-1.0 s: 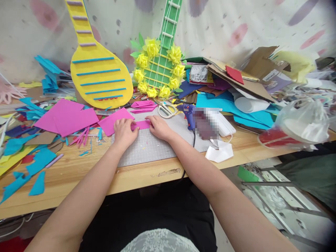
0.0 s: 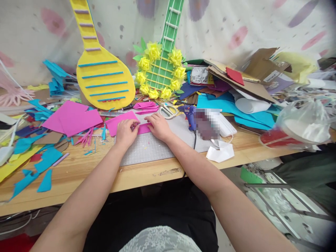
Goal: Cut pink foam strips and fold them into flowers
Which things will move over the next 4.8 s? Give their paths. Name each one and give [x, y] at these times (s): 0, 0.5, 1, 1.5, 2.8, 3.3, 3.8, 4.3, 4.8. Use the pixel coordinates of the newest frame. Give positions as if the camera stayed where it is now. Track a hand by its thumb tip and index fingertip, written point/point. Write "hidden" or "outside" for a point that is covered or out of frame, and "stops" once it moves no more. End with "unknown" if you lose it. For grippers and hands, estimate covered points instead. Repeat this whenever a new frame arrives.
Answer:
pink foam strip: [144, 129] [142, 124] [145, 128] [143, 124] [144, 120] stops
left hand: [138, 126]/[139, 124] [138, 125]/[134, 125] [139, 125]/[135, 126] [140, 127]/[137, 123] [140, 132]/[141, 130] [139, 132]/[141, 130] [142, 130]/[143, 130] [144, 130]/[143, 129] [146, 129]/[143, 129]
right hand: [149, 124]/[144, 120] [149, 125]/[142, 113] [151, 123]/[144, 121] [150, 124]/[142, 122] [147, 127]/[145, 124] [147, 127]/[146, 124] [146, 127]/[146, 127] [151, 127]/[149, 125] [148, 127]/[148, 123]

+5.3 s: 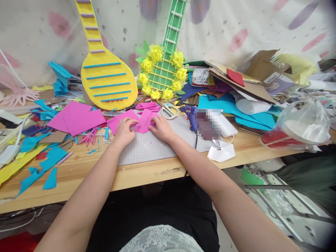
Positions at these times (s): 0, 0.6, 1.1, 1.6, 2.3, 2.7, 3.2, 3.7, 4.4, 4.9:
left hand: [131, 131]/[140, 124] [141, 127]/[144, 127] [146, 132]/[146, 132] [146, 127]/[146, 127] [146, 128]/[147, 128] [149, 128]/[147, 128] [152, 129]/[147, 127] [144, 129]/[147, 127] stops
right hand: [150, 126]/[151, 123] [160, 121]/[157, 117] [156, 125]/[152, 120] [153, 126]/[150, 124] [154, 128]/[149, 125] [156, 126]/[149, 123] [157, 127]/[150, 123] [151, 129]/[149, 125] [155, 125]/[146, 120] [153, 127]/[147, 120]

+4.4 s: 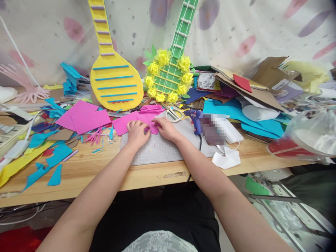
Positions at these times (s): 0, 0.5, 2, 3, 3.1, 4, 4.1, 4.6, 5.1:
right hand: [159, 127]/[150, 122] [157, 129]/[151, 122] [156, 128]/[153, 128] [156, 128]/[153, 128] [156, 127]/[153, 128] [155, 128]/[152, 128] [155, 129]/[152, 128] [163, 125]/[158, 122] [156, 133]/[152, 131]

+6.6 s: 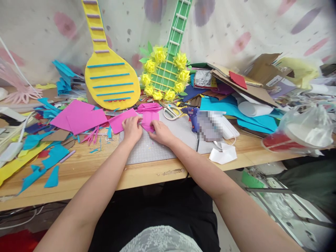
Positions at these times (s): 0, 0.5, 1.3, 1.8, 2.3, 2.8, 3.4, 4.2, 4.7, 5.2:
pink foam strip: [149, 121] [149, 121] [150, 122] [150, 122] [150, 122] [148, 119] [148, 123] [150, 119] [157, 115] [153, 123]
left hand: [140, 126]/[143, 120] [136, 124]/[137, 114] [135, 120]/[136, 118] [137, 120]/[137, 119] [140, 129]/[145, 117] [138, 130]/[144, 117] [137, 131]/[142, 116] [146, 122]/[146, 112] [152, 117]/[152, 104] [146, 127]/[148, 114]
right hand: [149, 132]/[150, 128] [150, 132]/[150, 128] [194, 136]/[189, 138] [216, 141]/[215, 141] [190, 140]/[189, 140] [147, 134]/[144, 125] [150, 131]/[146, 124] [165, 118]/[164, 107] [169, 116]/[169, 107] [161, 128]/[155, 119]

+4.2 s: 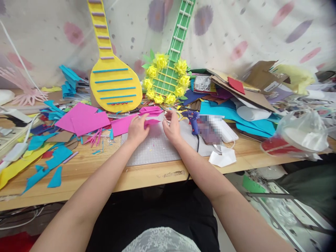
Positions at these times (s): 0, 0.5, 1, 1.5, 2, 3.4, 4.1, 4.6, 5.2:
pink foam strip: [151, 122] [158, 118] [154, 125] [155, 126] [150, 125] stops
left hand: [148, 124]/[148, 115] [153, 120]/[154, 107] [148, 130]/[150, 117] [151, 132]/[152, 120] [142, 131]/[146, 121] [147, 134]/[153, 131] [147, 131]/[151, 125] [149, 127]/[150, 124] [149, 127]/[152, 128]
right hand: [167, 121]/[166, 111] [171, 119]/[170, 110] [163, 131]/[157, 122] [161, 123]/[156, 125] [153, 132]/[151, 133] [157, 126]/[156, 124] stops

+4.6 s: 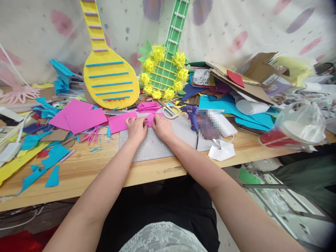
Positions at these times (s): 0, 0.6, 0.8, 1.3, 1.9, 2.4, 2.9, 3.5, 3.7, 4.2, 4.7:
left hand: [147, 123]/[148, 120] [147, 124]/[150, 124] [150, 124]/[150, 124] [149, 125]/[150, 124] [140, 125]/[145, 118] [144, 127]/[148, 117] [150, 127]/[152, 126] [150, 126]/[152, 122] [146, 126]/[151, 120] [143, 129]/[149, 114] [150, 127]/[150, 116]
right hand: [155, 122]/[154, 120] [154, 121]/[154, 120] [154, 121]/[154, 119] [156, 124]/[154, 122] [164, 122]/[159, 118] [165, 122]/[161, 113] [163, 121]/[160, 112] [164, 123]/[159, 112] [158, 126]/[153, 117] [153, 128]/[150, 121] [159, 125]/[156, 115]

